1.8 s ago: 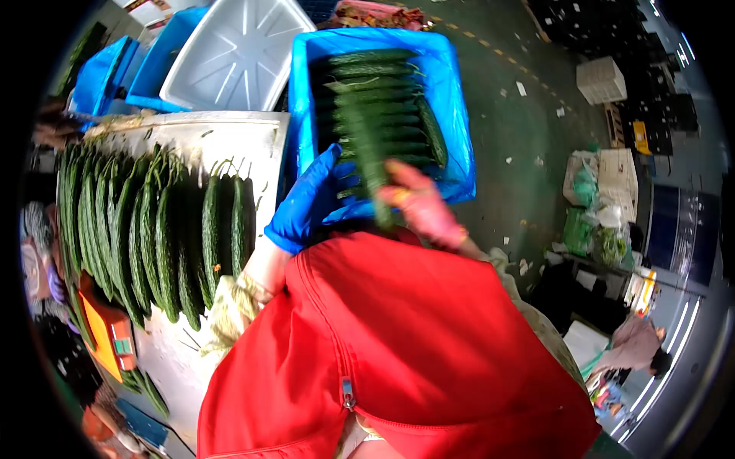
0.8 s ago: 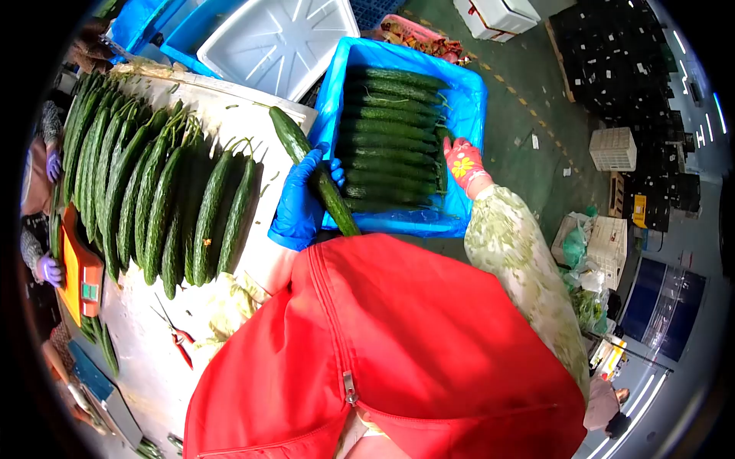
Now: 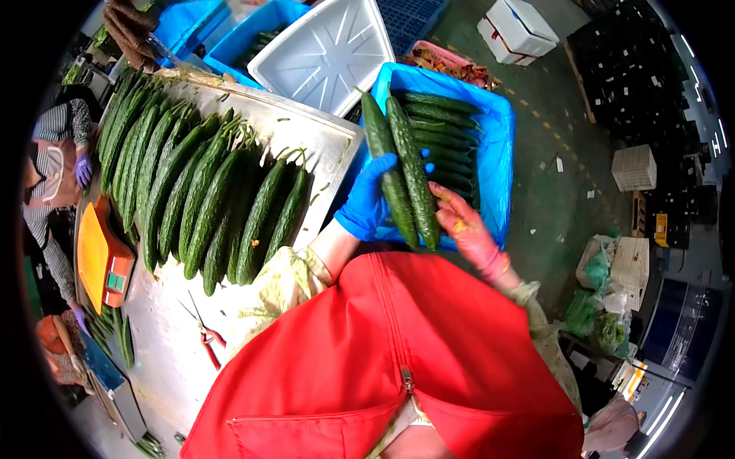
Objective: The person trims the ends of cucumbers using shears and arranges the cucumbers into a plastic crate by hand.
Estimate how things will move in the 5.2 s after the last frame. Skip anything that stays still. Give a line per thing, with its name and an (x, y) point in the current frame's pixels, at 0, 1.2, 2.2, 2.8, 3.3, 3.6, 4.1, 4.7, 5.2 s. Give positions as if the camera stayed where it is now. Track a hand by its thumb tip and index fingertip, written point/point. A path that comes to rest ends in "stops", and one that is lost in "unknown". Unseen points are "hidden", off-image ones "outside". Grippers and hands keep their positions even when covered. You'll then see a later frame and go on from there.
thick green cucumber: (388, 169) (328, 180) (323, 190) (329, 173) (231, 129) (159, 146) (174, 163) (172, 157) (172, 157)
bumpy green cucumber: (413, 170) (359, 173) (347, 181) (353, 167) (234, 99) (156, 132) (166, 148) stops
long curved green cucumber: hidden hidden (474, 191) (488, 155) (289, 166) (195, 191) (181, 179) stops
left hand: (391, 152)/(414, 141) (323, 157)/(358, 142) (314, 169)/(345, 155) (328, 164)/(350, 146) (205, 173)/(191, 118) (144, 180)/(125, 135) (145, 185)/(130, 160) (198, 365)/(187, 369) (210, 349)/(209, 347)
right hand: (445, 211)/(437, 189) (490, 198)/(487, 196) (479, 201)/(477, 187) (506, 146)/(504, 139) (335, 63)/(314, 85) (205, 129)/(203, 140) (309, 108)/(298, 110) (298, 154)/(289, 154) (231, 300)/(230, 295)

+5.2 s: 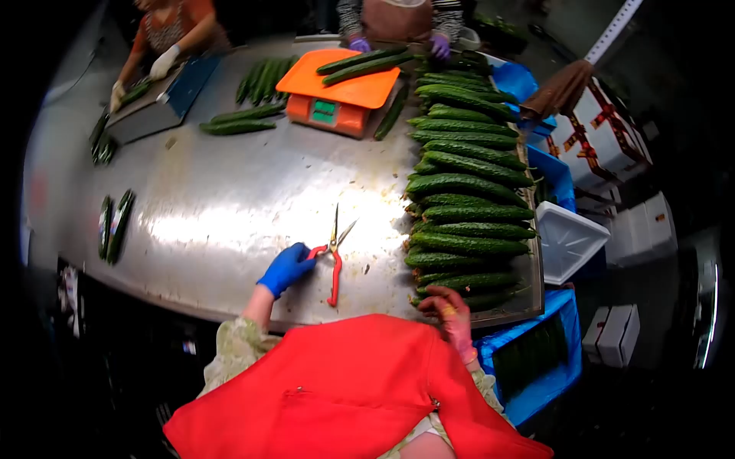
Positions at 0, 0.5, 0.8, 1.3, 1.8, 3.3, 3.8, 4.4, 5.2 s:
red-handled shears: (332, 247) (446, 262) (491, 279) (551, 260) (548, 231) (553, 206) (556, 205) (548, 202) (547, 192)
left hand: (312, 261)/(308, 257) (412, 280)/(418, 265) (456, 290)/(466, 266) (507, 208)/(520, 187) (502, 185)/(509, 163) stops
right hand: (438, 298)/(431, 290) (433, 307)/(421, 272) (459, 310)/(455, 278) (541, 275)/(537, 262) (542, 241)/(540, 243) (551, 210)/(549, 225) (556, 203)/(551, 222) (546, 201)/(543, 217) (546, 190)/(541, 208)

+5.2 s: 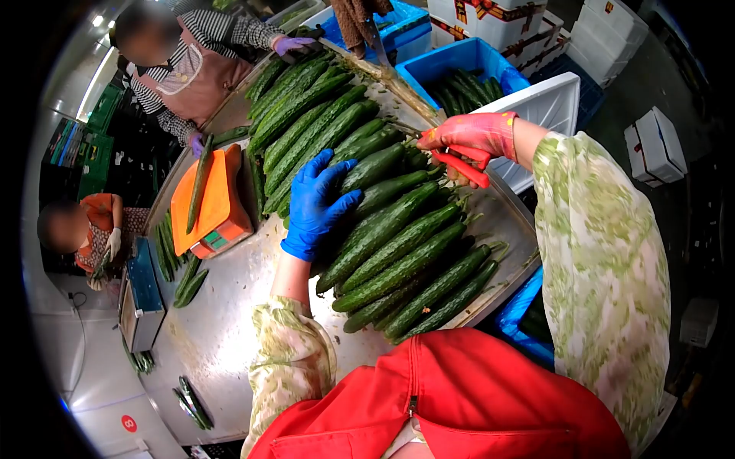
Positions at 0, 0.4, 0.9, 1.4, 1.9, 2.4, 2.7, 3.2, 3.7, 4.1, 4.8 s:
red-handled shears: (427, 140) (427, 135) (468, 186) (462, 176) (472, 182) (458, 182) (450, 179) (477, 181) (461, 172) (482, 148) (483, 210)
left hand: (358, 195)/(348, 163) (356, 194)/(347, 162) (343, 173)/(332, 145) (352, 180)/(332, 144) (359, 185)/(332, 136) (358, 185)/(329, 137) (359, 186)/(328, 137) (360, 185)/(329, 137) (360, 185)/(329, 135) (361, 184)/(333, 136) (377, 207)/(379, 174)
right hand: (418, 144)/(439, 163) (417, 143)/(433, 157) (466, 206)/(480, 218) (462, 195)/(477, 207) (470, 201)/(491, 218) (458, 199)/(476, 221) (447, 204)/(462, 211) (480, 196)/(490, 203) (469, 193)/(482, 197) (479, 160)/(486, 174) (487, 227)/(495, 244)

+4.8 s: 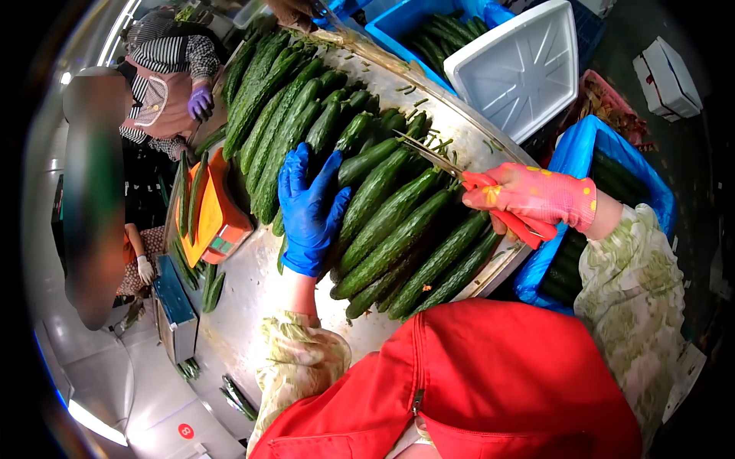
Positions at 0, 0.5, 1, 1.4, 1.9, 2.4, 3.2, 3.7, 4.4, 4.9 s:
red-handled shears: (463, 176) (501, 188) (489, 205) (485, 201) (489, 189) (469, 147) (411, 149) (413, 161) (405, 164) (479, 160)
left hand: (346, 190)/(336, 155) (358, 214)/(343, 181) (358, 217)/(348, 186) (361, 217)/(349, 187) (366, 220)/(353, 187) (372, 222)/(355, 191) (365, 229)/(352, 194) (362, 231)/(350, 196) (359, 233)/(346, 198) (365, 231)/(352, 196)
right hand: (468, 198)/(485, 214) (506, 212)/(501, 215) (492, 228)/(498, 240) (487, 227)/(492, 234) (493, 217)/(501, 219) (478, 160)/(512, 185) (403, 156)/(448, 176) (411, 165)/(456, 192) (402, 177)/(448, 192) (483, 173)/(499, 188)

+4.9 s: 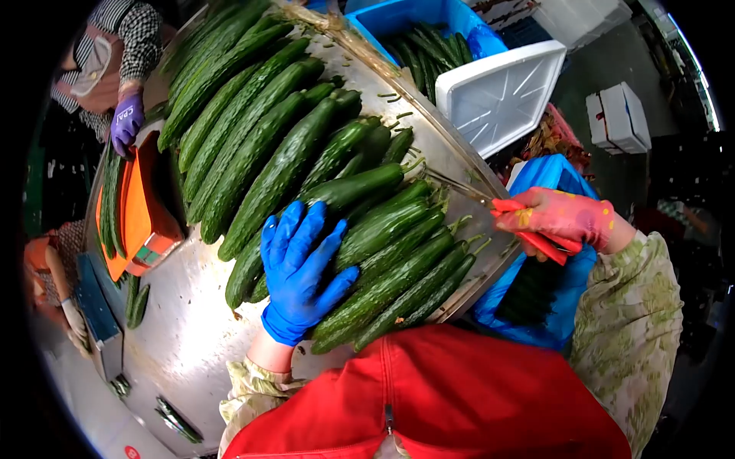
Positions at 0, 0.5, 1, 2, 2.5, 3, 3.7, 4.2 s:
red-handled shears: (490, 203) (480, 200) (467, 198) (483, 192) (469, 200) (518, 231) (493, 224) (520, 210)
right hand: (500, 221)/(503, 232) (490, 221)/(501, 233) (477, 217)/(493, 227) (481, 211)/(537, 223) (477, 229)/(503, 231) (527, 241)/(523, 264) (491, 230)/(508, 244) (530, 231)/(517, 247)

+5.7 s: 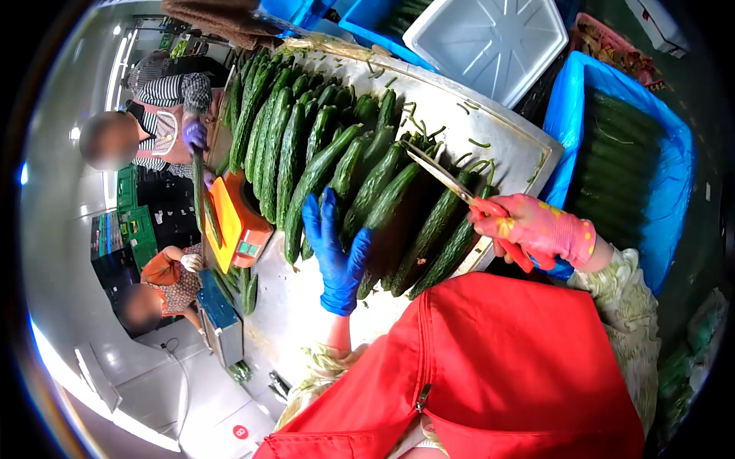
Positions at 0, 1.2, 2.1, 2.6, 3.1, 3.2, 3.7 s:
red-handled shears: (472, 201) (477, 173) (477, 206) (450, 180) (474, 172) (493, 186) (476, 209)
left hand: (364, 228)/(330, 193) (383, 241)/(350, 205) (377, 244)/(359, 215) unknown
right hand: (478, 229)/(477, 229) (483, 200)/(484, 198) (478, 234)/(495, 242) (461, 203)/(515, 207) (478, 202)/(505, 209) (492, 214)/(509, 222) (475, 234)/(490, 239)

